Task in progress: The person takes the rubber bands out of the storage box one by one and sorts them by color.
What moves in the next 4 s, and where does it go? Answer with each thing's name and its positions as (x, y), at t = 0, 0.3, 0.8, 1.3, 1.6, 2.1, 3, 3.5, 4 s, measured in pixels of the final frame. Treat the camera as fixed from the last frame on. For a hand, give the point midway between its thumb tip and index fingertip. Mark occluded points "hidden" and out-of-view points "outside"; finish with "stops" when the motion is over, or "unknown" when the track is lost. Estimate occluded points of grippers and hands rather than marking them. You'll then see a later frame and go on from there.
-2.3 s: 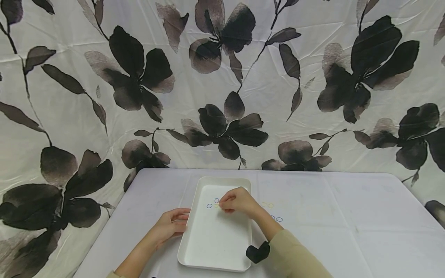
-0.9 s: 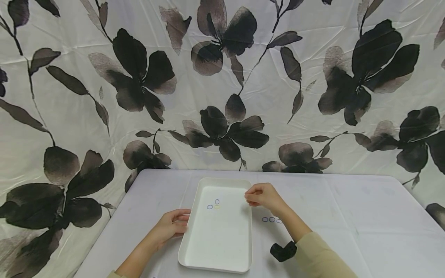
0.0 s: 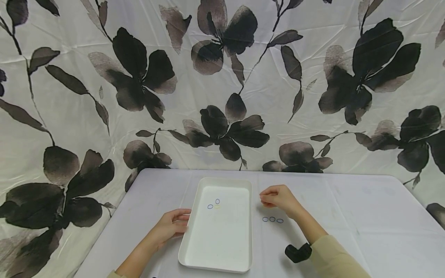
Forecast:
yellow rubber band: (261, 201) (266, 202) (274, 204) (278, 206) stops
right hand: (254, 195) (259, 196) (266, 198) (270, 202) (270, 203) (270, 202) (260, 195) (247, 192) (234, 193)

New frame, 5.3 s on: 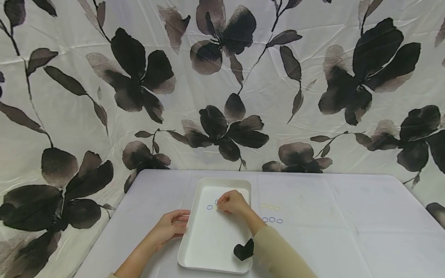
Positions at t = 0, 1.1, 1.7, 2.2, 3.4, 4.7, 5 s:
yellow rubber band: (217, 207) (217, 207) (220, 205) (230, 202) (261, 203) (283, 210) (284, 210)
right hand: (212, 204) (212, 205) (215, 200) (223, 197) (254, 198) (275, 206) (276, 207)

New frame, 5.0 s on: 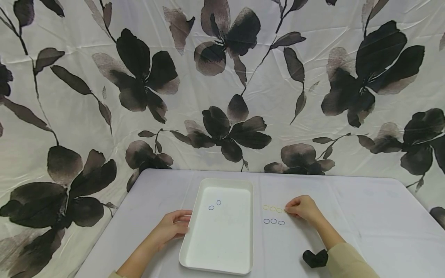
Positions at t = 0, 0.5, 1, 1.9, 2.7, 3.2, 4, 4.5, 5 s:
blue rubber band: (218, 202) (218, 202) (218, 202) (218, 202) (218, 202) (218, 205) (222, 200) (224, 203) (232, 204)
right hand: (279, 208) (276, 196) (258, 187) (226, 193) (213, 200) (214, 204) (220, 201) (217, 200) (225, 200)

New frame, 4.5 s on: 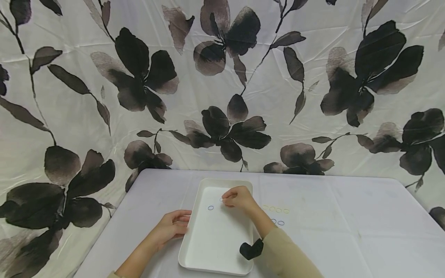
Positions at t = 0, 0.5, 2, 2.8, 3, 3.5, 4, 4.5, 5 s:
blue rubber band: (223, 203) (231, 204) (265, 208) (279, 215) (282, 218) (287, 222) stops
right hand: (217, 199) (224, 200) (258, 203) (273, 212) (276, 215) (279, 219) (282, 220) (280, 208) (258, 195)

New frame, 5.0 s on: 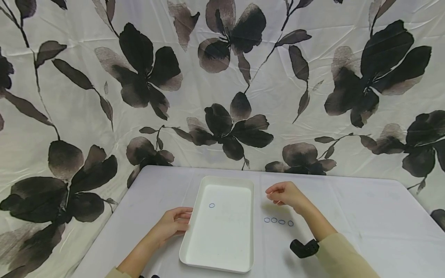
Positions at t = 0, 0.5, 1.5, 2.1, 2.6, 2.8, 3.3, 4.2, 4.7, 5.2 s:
blue rubber band: (212, 205) (212, 205) (212, 205) (212, 205) (212, 205) (211, 206) (212, 207) (217, 202) (219, 204) (227, 203)
right hand: (260, 193) (238, 191) (213, 200) (207, 203) (206, 203) (206, 204) (207, 205) (211, 202) (213, 203) (219, 201)

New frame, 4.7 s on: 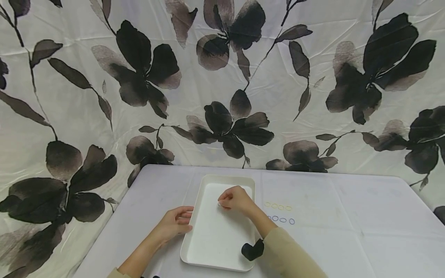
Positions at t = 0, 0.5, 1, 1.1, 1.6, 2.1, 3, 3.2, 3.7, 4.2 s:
blue rubber band: (220, 203) (227, 202) (237, 200) (238, 200) (247, 200) (255, 199) (276, 204) (283, 206) (293, 213) hidden
right hand: (213, 201) (220, 200) (230, 198) (231, 198) (240, 197) (248, 196) (269, 201) (274, 204) (284, 210) unknown

